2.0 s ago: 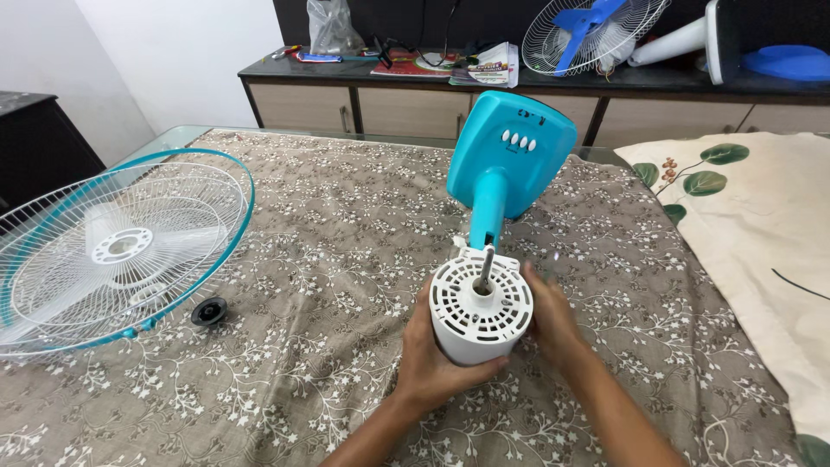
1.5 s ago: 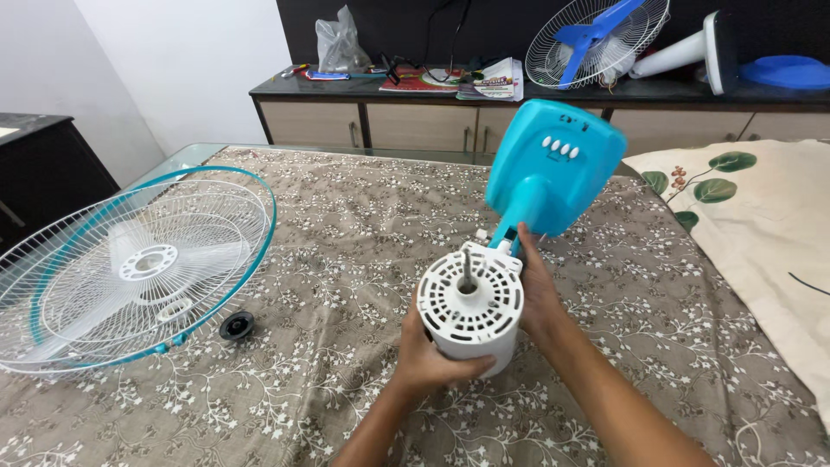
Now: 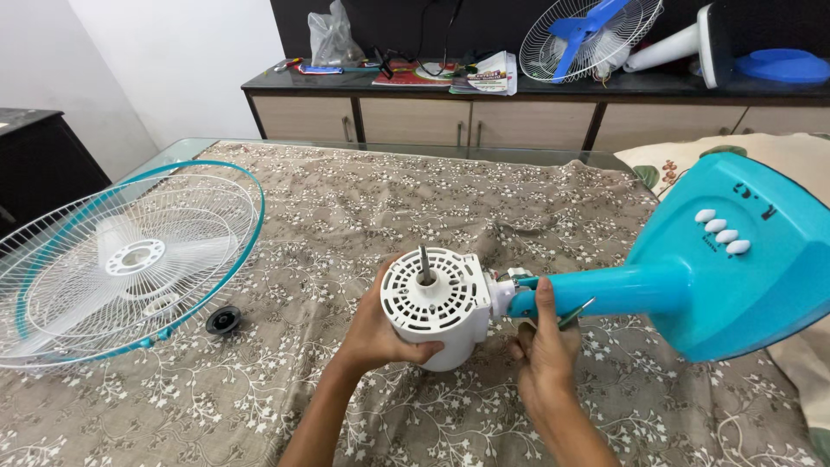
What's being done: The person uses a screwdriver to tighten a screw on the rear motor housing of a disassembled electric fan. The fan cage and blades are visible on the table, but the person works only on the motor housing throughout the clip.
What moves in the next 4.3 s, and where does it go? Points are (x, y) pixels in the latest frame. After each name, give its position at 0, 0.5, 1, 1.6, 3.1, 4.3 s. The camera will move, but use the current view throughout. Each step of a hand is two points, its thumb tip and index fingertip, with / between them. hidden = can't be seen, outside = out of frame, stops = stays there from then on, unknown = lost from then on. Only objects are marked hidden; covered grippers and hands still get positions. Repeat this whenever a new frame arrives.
teal fan body with white motor housing: (603, 291) (595, 304) (609, 306) (611, 306) (601, 289) (606, 311)
left hand: (438, 345)/(421, 254) (457, 350)/(430, 251) (461, 355)/(426, 257) (458, 355)/(426, 264) (447, 334)/(422, 262) (456, 354)/(422, 272)
right hand: (545, 284)/(542, 301) (535, 297)/(536, 316) (550, 298)/(543, 309) (556, 302)/(545, 311) (542, 290)/(542, 306) (543, 294)/(544, 312)

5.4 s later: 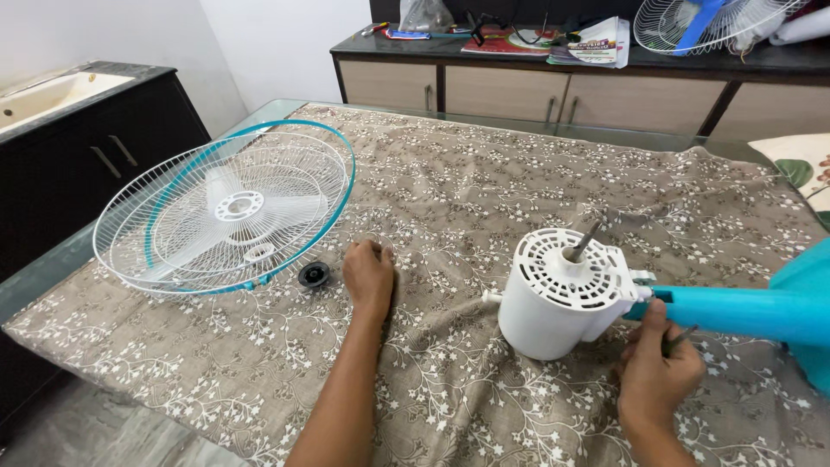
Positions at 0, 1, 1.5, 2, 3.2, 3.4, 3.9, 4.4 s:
teal fan body with white motor housing: (720, 313) (733, 307) (800, 318) (809, 309) (810, 323) (806, 323) (811, 337) (811, 337)
green-handled screwdriver: (676, 341) (571, 313) (611, 283) (650, 255) (637, 272) (636, 272) (634, 273) (630, 275)
small metal screw: hidden (527, 277) (610, 261) (599, 263) hidden hidden hidden hidden
left hand: (387, 251)/(380, 253) (517, 283)/(513, 241) (553, 322)/(505, 230) (572, 344)/(530, 240) (550, 347)/(530, 253) (551, 349)/(531, 252) (545, 345)/(534, 254) (544, 344)/(534, 254)
right hand: (658, 304)/(635, 337) (557, 305)/(534, 266) (617, 273)/(615, 254) (605, 275)/(603, 259) (627, 304)/(620, 287) (623, 304)/(619, 283) (616, 304)/(607, 288) (623, 310)/(613, 293)

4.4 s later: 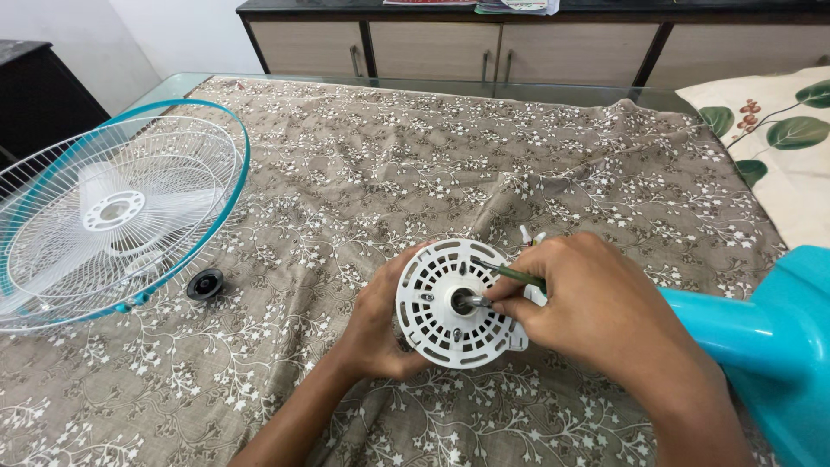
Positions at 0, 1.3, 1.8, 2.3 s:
teal fan body with white motor housing: (700, 322) (697, 321) (690, 318) (682, 318)
green-handled screwdriver: (515, 272) (514, 274) (504, 277) (499, 281)
right hand: (507, 314)/(499, 293) (500, 315)/(504, 295) (498, 305)/(498, 284) (489, 301)/(496, 276)

